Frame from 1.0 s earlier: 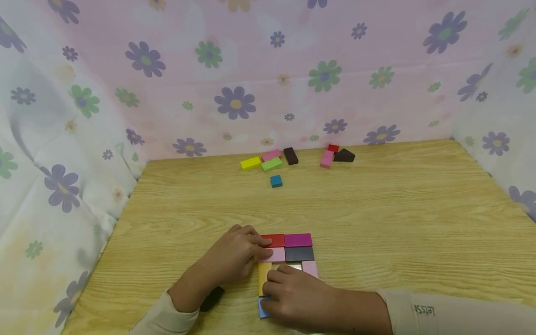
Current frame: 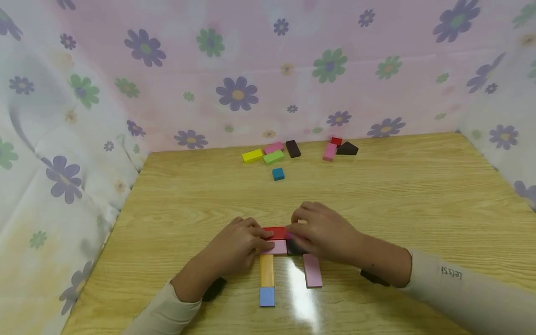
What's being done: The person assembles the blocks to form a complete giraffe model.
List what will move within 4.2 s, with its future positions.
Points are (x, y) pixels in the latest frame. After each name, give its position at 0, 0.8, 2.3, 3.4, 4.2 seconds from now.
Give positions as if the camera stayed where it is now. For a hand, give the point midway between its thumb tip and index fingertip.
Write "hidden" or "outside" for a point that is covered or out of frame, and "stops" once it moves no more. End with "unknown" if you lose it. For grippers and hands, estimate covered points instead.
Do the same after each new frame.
teal square block: (278, 174) (278, 174) (318, 206) (318, 279) (318, 300)
right hand: (294, 237) (288, 180) (325, 207) (324, 284) (324, 305)

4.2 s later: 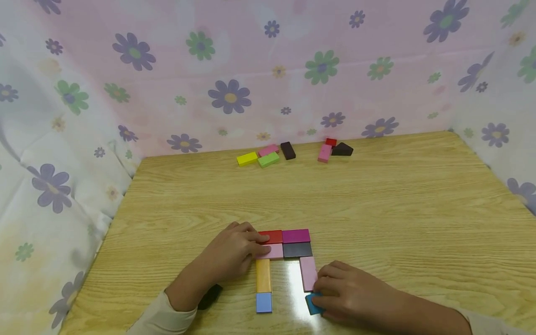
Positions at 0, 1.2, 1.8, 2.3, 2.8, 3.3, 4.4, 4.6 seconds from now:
lime green rectangular block: (269, 160) (269, 160) (269, 160) (269, 160) (266, 159) (269, 167) (273, 173) (279, 172)
right hand: (320, 309) (318, 267) (293, 190) (280, 175) (275, 170) (276, 171) (279, 174) (284, 174)

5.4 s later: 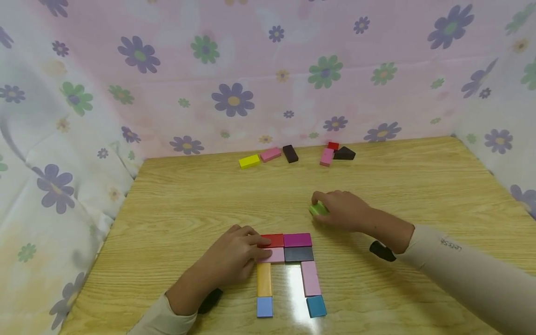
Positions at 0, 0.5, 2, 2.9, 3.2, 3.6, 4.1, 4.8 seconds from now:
lime green rectangular block: (319, 211) (321, 231) (319, 236) stops
pink rectangular block: (271, 154) (271, 154) (271, 154) (271, 154) (271, 154) (266, 155) (266, 159) (269, 172)
right hand: (320, 213) (324, 225) (305, 193) (280, 166) (281, 162) (276, 160) (270, 160) (277, 174)

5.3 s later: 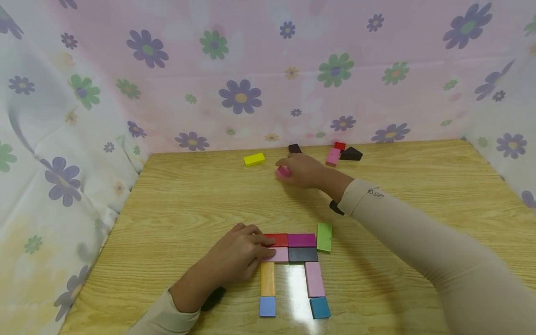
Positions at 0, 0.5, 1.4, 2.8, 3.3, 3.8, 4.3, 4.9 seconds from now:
pink rectangular block: (284, 172) (300, 181) (323, 207) (325, 212) stops
dark brown rectangular block: (295, 149) (295, 149) (295, 149) (295, 149) (295, 149) (295, 149) (295, 153) (301, 159)
right hand: (282, 173) (302, 182) (324, 204) (326, 202) (316, 168) (304, 158) (301, 157) (304, 161)

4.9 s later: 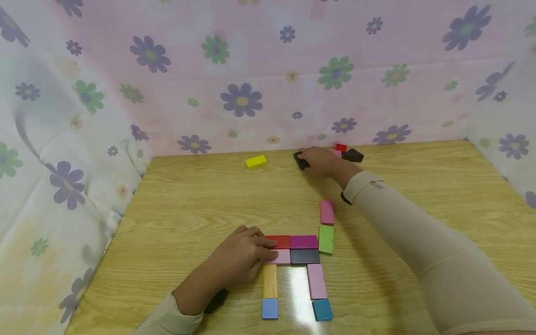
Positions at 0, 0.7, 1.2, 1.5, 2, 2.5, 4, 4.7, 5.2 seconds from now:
dark brown rectangular block: (301, 161) (310, 176) (327, 185) (327, 190) stops
pink rectangular block: (337, 154) (337, 154) (337, 154) (337, 154) (337, 154) (337, 154) (330, 167) (328, 171) (329, 171)
right hand: (305, 163) (311, 177) (329, 187) (331, 188) (331, 190) (335, 171) (334, 169) (332, 173) (335, 165)

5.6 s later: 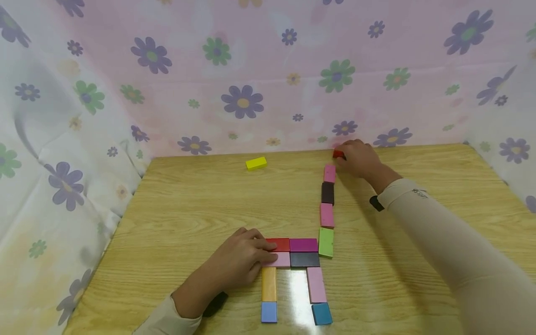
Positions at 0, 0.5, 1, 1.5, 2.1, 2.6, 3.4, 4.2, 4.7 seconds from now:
left hand: (276, 259) (276, 259) (276, 259) (276, 259) (276, 259) (276, 259) (276, 259) (273, 197) (268, 167)
right hand: (342, 156) (344, 157) (339, 160) (342, 161) (355, 158) (352, 161) (326, 228) (321, 273) (321, 276)

